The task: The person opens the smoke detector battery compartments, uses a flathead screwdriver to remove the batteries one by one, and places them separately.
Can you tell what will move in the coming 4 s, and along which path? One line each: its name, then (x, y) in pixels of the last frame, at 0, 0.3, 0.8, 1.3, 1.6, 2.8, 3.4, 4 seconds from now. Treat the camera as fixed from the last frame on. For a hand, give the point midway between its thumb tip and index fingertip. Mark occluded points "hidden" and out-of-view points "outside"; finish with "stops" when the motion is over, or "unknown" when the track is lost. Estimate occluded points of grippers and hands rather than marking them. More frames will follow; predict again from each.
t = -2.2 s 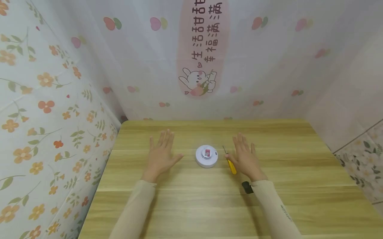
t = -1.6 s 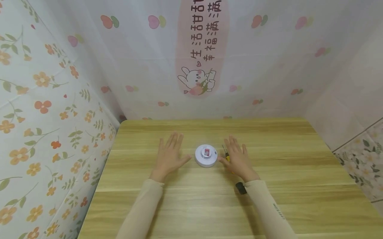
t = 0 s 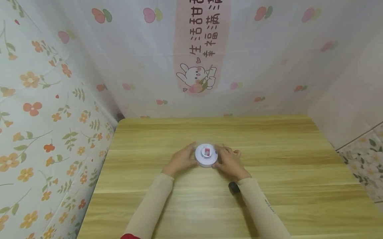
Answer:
round white smoke detector: (206, 155) (206, 155) (206, 156) (206, 157) (207, 158) (205, 152) (204, 156) (201, 163)
left hand: (199, 153) (200, 154) (200, 155) (200, 156) (200, 157) (199, 151) (197, 151) (194, 160)
right hand: (215, 156) (215, 157) (215, 157) (216, 158) (216, 159) (217, 151) (215, 156) (211, 164)

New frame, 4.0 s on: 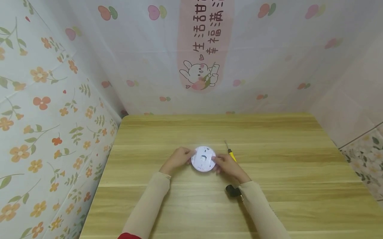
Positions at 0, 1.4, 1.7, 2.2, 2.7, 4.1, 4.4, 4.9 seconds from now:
right hand: (213, 161) (214, 158) (214, 157) (217, 155) (214, 153) (212, 152) stops

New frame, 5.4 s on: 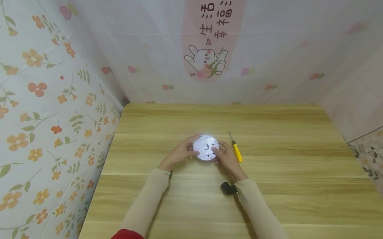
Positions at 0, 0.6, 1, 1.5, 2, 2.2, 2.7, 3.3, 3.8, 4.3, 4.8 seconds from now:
right hand: (216, 146) (216, 147) (215, 147) (214, 148) (210, 148) (208, 149) stops

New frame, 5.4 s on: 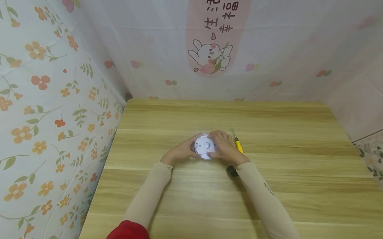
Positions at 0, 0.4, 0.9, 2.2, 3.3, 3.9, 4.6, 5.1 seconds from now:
white oblong cover plate: (207, 145) (207, 145) (210, 143) (240, 137) (257, 143) stops
right hand: (210, 146) (210, 146) (213, 144) (244, 139) (262, 145) (261, 145) (262, 142) (258, 136)

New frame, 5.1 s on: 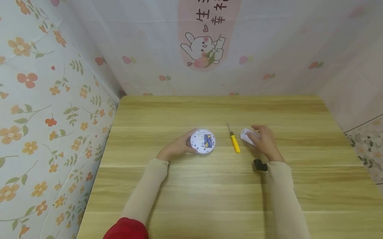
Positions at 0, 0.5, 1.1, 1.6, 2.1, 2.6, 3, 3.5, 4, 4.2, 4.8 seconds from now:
yellow-handled screwdriver: (233, 138) (233, 138) (232, 138) (232, 138) (233, 138) (231, 137) (226, 145) (223, 150) (220, 151) (218, 150) (215, 149)
right hand: (253, 130) (240, 134) (234, 138) (236, 139) (238, 138) (235, 136) (231, 144) (226, 150) (224, 151) (223, 150) (220, 149)

